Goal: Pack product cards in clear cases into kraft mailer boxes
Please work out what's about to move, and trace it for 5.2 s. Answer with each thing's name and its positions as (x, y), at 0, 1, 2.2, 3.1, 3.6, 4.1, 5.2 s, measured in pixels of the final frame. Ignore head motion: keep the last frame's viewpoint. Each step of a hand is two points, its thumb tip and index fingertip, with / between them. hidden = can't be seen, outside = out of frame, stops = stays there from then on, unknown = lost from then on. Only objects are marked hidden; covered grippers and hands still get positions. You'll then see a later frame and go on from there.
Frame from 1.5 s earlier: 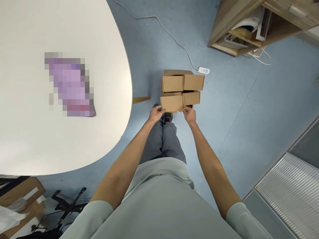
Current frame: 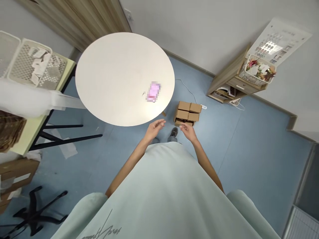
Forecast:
white product card with dark nail pieces: hidden hidden hidden hidden (9, 55) outside outside
left hand: (165, 122)/(165, 120) (58, 145)/(74, 138) outside/(12, 76) (35, 59)/(44, 62) outside/(10, 56) outside/(9, 70) outside/(21, 66)
right hand: (179, 126)/(178, 124) (82, 138)/(95, 133) (21, 77)/(42, 83) outside/(25, 91) outside/(16, 76) outside/(24, 82) outside/(2, 83)

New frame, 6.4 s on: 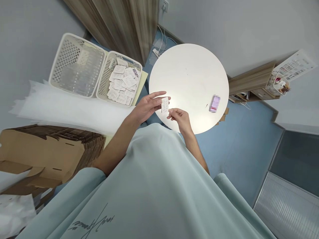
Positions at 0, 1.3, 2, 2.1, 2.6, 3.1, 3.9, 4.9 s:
white product card with dark nail pieces: (165, 105) (163, 104) (162, 107) (163, 106) (164, 106) (170, 106) (171, 107) (172, 104)
left hand: (164, 100)/(167, 93) (157, 95)/(162, 92) (164, 101)/(160, 95) (165, 101)/(161, 95) (159, 99)/(156, 96) (167, 106)/(163, 105) (172, 115)/(170, 107) (173, 106)/(167, 109)
right hand: (169, 108)/(169, 113) (168, 109)/(170, 115) (160, 114)/(163, 117) (161, 113)/(163, 117) (168, 110)/(171, 115) (179, 103)/(177, 107) (176, 100)/(174, 100) (179, 102)/(177, 102)

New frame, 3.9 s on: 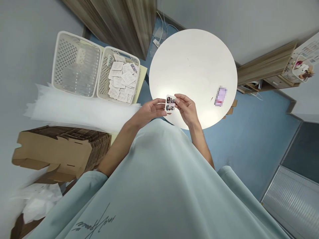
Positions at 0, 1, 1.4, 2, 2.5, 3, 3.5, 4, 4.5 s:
white product card with dark nail pieces: (170, 104) (172, 101) (167, 101) (166, 100) (164, 100) stops
left hand: (170, 114)/(169, 104) (172, 104)/(167, 106) (163, 99)/(161, 99) (163, 97)/(162, 93) (159, 102)/(160, 98) (141, 99)/(141, 94) (92, 79)/(84, 71) (84, 78)/(85, 76) (81, 79)/(86, 71)
right hand: (175, 96)/(174, 96) (179, 98)/(178, 98) (171, 102)/(173, 102) (169, 100)/(171, 104) (165, 101)/(168, 102) (162, 104)/(164, 103) (134, 97)/(139, 96) (123, 100)/(131, 99) (123, 102)/(131, 101)

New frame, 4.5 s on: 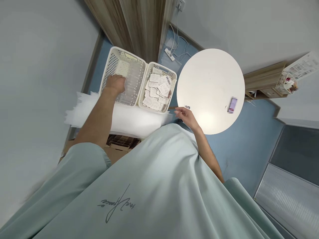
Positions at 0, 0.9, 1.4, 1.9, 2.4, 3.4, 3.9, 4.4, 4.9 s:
clear hinged plastic case: hidden hidden (117, 81) (165, 90) (207, 112) (211, 116) (210, 114) (207, 114) (200, 115)
left hand: (122, 88)/(124, 81) (120, 91)/(125, 86) (116, 84)/(118, 79) (171, 90)/(164, 89) (211, 116)/(202, 111) (219, 121)/(208, 108) (215, 119)/(206, 107) (209, 120)/(203, 108) (202, 118)/(195, 111)
right hand: (174, 111)/(174, 110) (176, 112)/(176, 111) (175, 113)/(174, 111) (186, 112)/(182, 110) (210, 115)/(209, 104) (214, 124)/(208, 113) (217, 121)/(210, 114) (214, 109)/(207, 107) (204, 104)/(200, 103)

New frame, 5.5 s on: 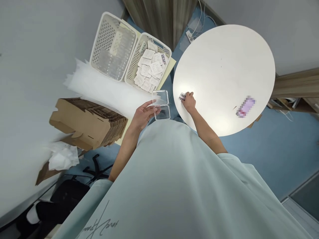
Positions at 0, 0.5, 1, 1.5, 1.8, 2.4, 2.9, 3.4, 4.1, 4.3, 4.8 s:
white product card with dark nail pieces: (183, 97) (186, 105) (204, 106) (191, 113) (189, 114) (188, 116) (186, 117) (187, 112) (187, 110) (189, 109) (187, 107)
clear hinged plastic case: (161, 106) (166, 106) (186, 105) (190, 106) (190, 107) (190, 108) (189, 110) (186, 111) (186, 110) (188, 108) (187, 106)
left hand: (158, 109)/(156, 101) (163, 107)/(162, 101) (184, 104)/(183, 99) (188, 105)/(188, 101) (187, 105)/(188, 101) (186, 107)/(188, 103) (184, 109)/(185, 107) (183, 103)/(184, 102) (183, 105)/(183, 99) (183, 110)/(181, 104) (181, 109)/(179, 104)
right hand: (183, 100)/(185, 96) (187, 105)/(189, 104) (204, 106)/(207, 103) (191, 112)/(192, 110) (189, 113)/(189, 109) (203, 101)/(200, 103) (202, 100)/(198, 101) (189, 121)/(189, 116) (189, 116)/(188, 120) (191, 114)/(190, 118) (188, 111)/(189, 117)

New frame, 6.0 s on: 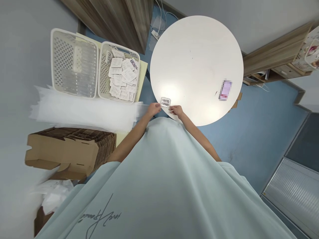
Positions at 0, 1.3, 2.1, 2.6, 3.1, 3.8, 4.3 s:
white foam wrap sheet: hidden hidden (120, 116) (114, 117) (138, 96) (197, 94) (187, 100)
left hand: (163, 108)/(162, 105) (113, 98)/(115, 92) (111, 113)/(106, 111) (102, 117)/(103, 118) (152, 117)/(152, 114) (196, 106)/(197, 105) (186, 101)/(181, 104)
right hand: (171, 107)/(170, 108) (139, 108)/(140, 107) (132, 110)/(135, 109) (129, 113)/(135, 109) (164, 109)/(163, 83) (213, 100)/(208, 103) (205, 98)/(199, 103)

